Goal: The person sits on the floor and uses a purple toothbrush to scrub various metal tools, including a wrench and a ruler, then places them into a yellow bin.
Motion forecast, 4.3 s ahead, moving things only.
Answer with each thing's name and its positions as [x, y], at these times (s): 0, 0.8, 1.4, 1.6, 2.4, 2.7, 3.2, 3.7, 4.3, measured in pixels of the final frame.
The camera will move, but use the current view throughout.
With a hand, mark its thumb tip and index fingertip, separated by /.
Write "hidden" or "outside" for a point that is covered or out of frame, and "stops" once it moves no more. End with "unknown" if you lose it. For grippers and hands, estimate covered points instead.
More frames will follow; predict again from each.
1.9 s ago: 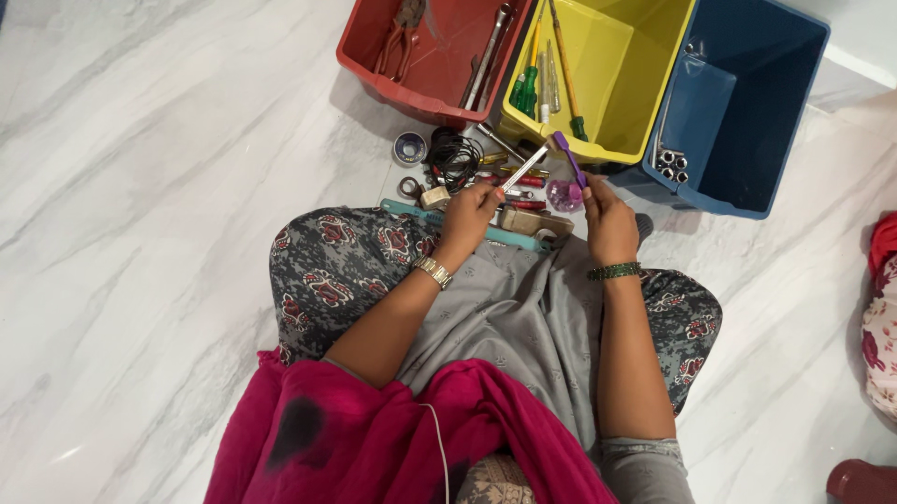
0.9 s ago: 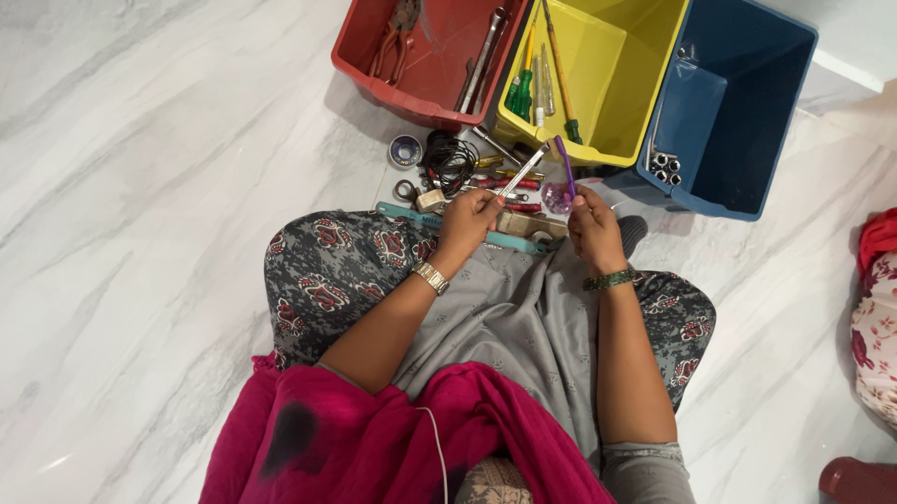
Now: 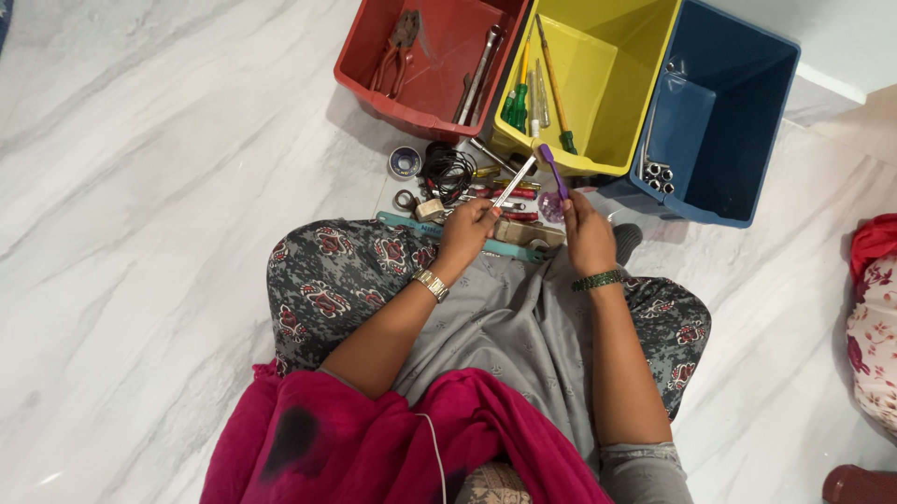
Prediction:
purple toothbrush: [556, 175] [547, 188] [554, 184] [552, 186] [566, 174] [564, 176] [563, 174] [563, 173] [574, 166]
left hand: [499, 211]/[497, 213] [498, 213]/[501, 214] [502, 223]/[496, 209] [495, 235]/[487, 210] [490, 217]/[500, 218] stops
right hand: [566, 200]/[565, 191] [561, 215]/[565, 205] [563, 210]/[566, 200] [561, 209]/[564, 200] [578, 204]/[577, 192] [575, 200]/[575, 191] [572, 201]/[573, 191] [573, 199]/[573, 188] [581, 193]/[582, 183]

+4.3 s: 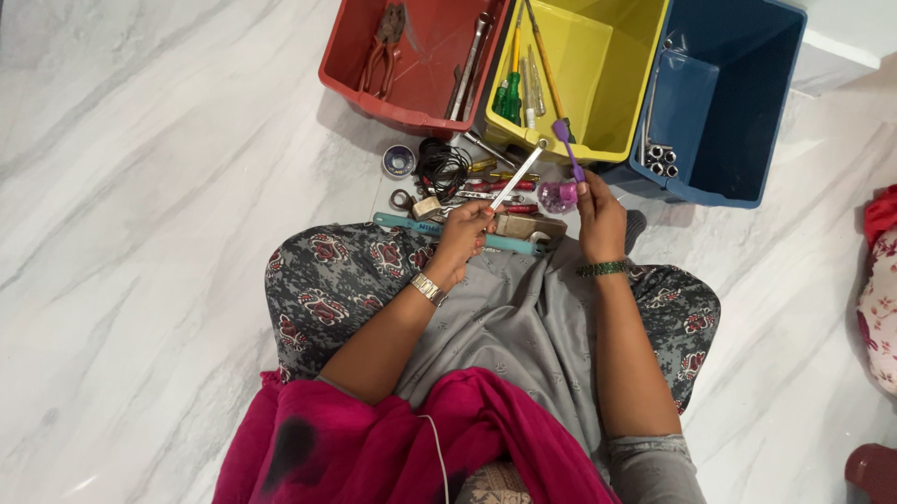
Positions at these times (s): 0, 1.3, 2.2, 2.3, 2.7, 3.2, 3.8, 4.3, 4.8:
purple toothbrush: [572, 154] [542, 185] [516, 222] [523, 210] [553, 177] [567, 165] [562, 164] [510, 219] [500, 240]
left hand: [492, 212]/[503, 209] [474, 190]/[503, 208] [459, 183]/[501, 214] [462, 185]/[500, 213] [473, 190]/[502, 213] [475, 191]/[502, 210] [476, 191]/[505, 208] [461, 181]/[498, 202] [460, 182]/[501, 204]
right hand: [579, 182]/[581, 171] [560, 209]/[557, 201] [545, 228]/[541, 222] [552, 218]/[549, 212] [571, 196]/[574, 193] [580, 187]/[577, 192] [573, 188]/[574, 187] [535, 232]/[531, 235] [529, 248]/[521, 245]

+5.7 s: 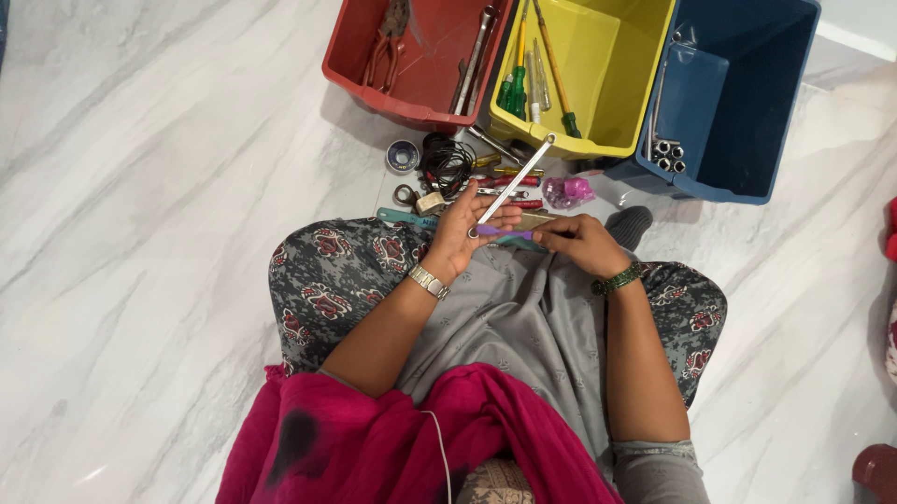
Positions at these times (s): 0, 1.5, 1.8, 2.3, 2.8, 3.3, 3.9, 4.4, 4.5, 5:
purple toothbrush: [512, 234] [573, 161] [588, 149] [577, 159] [573, 162] [576, 163] [579, 156] [552, 182] [547, 186] [511, 235]
left hand: [471, 180]/[508, 202] [494, 204]/[508, 202] [498, 206]/[505, 201] [500, 205]/[498, 188] [498, 207]/[499, 190] [500, 208]/[498, 192] [500, 209]/[501, 193] [483, 188]/[500, 194] [473, 181]/[500, 193] [463, 177]/[496, 190]
right hand: [541, 239]/[536, 235] [588, 180]/[594, 173] [599, 176]/[600, 173] [593, 184]/[591, 179] [586, 185]/[590, 181] [589, 186]/[574, 193] [592, 180]/[574, 189] [561, 201]/[560, 201] [558, 208]/[556, 203] [529, 245]/[523, 240]

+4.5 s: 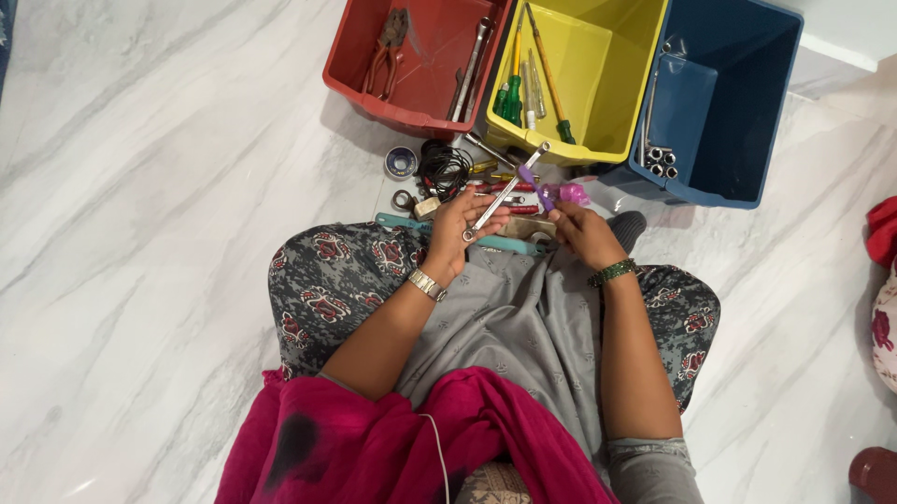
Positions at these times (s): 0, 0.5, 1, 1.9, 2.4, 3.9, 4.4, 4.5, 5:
purple toothbrush: [541, 192] [506, 241] [502, 239] [563, 171] [565, 167] [558, 168] [532, 187] [529, 192] [522, 202]
long silver ring spanner: [506, 192] [509, 192] [508, 193] [508, 194] [511, 192] [503, 197] [501, 194] [500, 193] [494, 176]
left hand: [469, 187]/[495, 199] [458, 183]/[491, 196] [458, 183]/[490, 199] [489, 212]/[492, 200] [487, 210]/[492, 200] [484, 221]/[493, 205] [477, 210]/[488, 200] [473, 206]/[486, 199] [477, 209]/[477, 192]
right hand: [552, 214]/[550, 208] [524, 250]/[518, 245] [527, 242]/[524, 235] [582, 188]/[589, 181] [575, 190]/[570, 200] [570, 194]/[569, 205] [547, 206]/[545, 223] [545, 211]/[539, 225] [547, 220]/[538, 236]

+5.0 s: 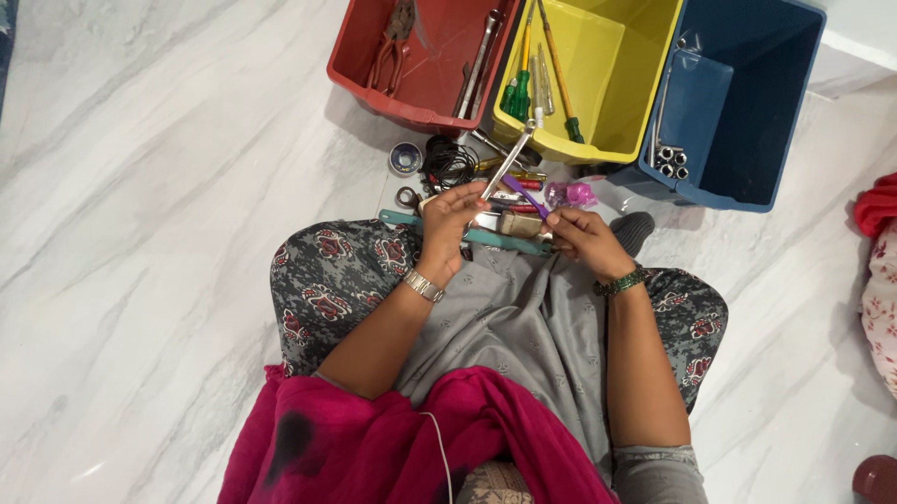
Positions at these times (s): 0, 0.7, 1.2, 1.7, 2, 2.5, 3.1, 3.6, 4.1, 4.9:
purple toothbrush: [528, 199] [549, 158] [524, 170] [520, 175] [523, 176] [532, 175] [543, 163] [555, 162] [541, 161] [539, 165]
long silver ring spanner: [500, 172] [451, 56] [460, 65] [462, 62] [464, 74] stops
silver ring spanner with lettering: hidden [503, 197] [503, 197] [503, 197] [503, 197] [503, 197] [516, 203] [502, 167] [498, 170] [495, 172]
left hand: [482, 206]/[483, 188] [443, 88]/[448, 51] [455, 77]/[447, 74] [457, 84]/[460, 82] [477, 78]/[487, 65] [484, 195]/[488, 193] [499, 185]/[501, 178] [487, 183]/[482, 174] [486, 187]/[482, 174] [493, 188]/[489, 178]
right hand: [553, 217]/[544, 234] [561, 188]/[547, 201] [544, 194]/[530, 210] [538, 196]/[525, 211] [539, 198]/[529, 213] [544, 195]/[539, 210] [554, 189]/[546, 203] [566, 185]/[553, 203] [551, 184]/[548, 198] [549, 188]/[545, 199]

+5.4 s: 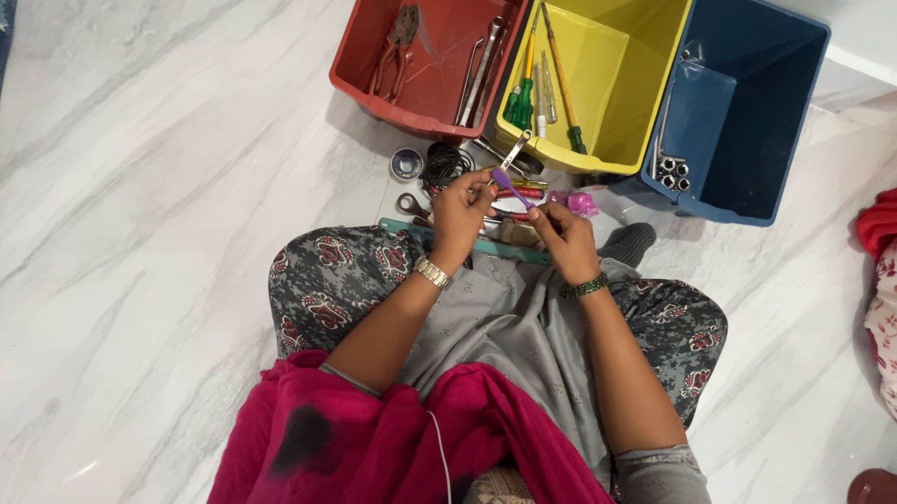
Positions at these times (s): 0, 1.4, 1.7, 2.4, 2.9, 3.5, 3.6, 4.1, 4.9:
purple toothbrush: [519, 195] [518, 197] [517, 198] [526, 190] [529, 186] [502, 224] [507, 216] [532, 184] [532, 185]
left hand: [494, 189]/[491, 176] [491, 190]/[487, 167] [492, 199]/[494, 161] [487, 209]/[495, 169] [488, 210]/[497, 172] [473, 177]/[490, 169] [476, 180]/[492, 169] [479, 181]/[495, 178] [491, 204]/[498, 179]
right hand: [532, 212]/[536, 220] [535, 215]/[536, 220] [534, 214]/[534, 219] [542, 206]/[539, 220] [544, 205]/[540, 215] [522, 236]/[524, 248] [530, 229]/[524, 235] [544, 202]/[547, 214] [547, 203]/[545, 216]

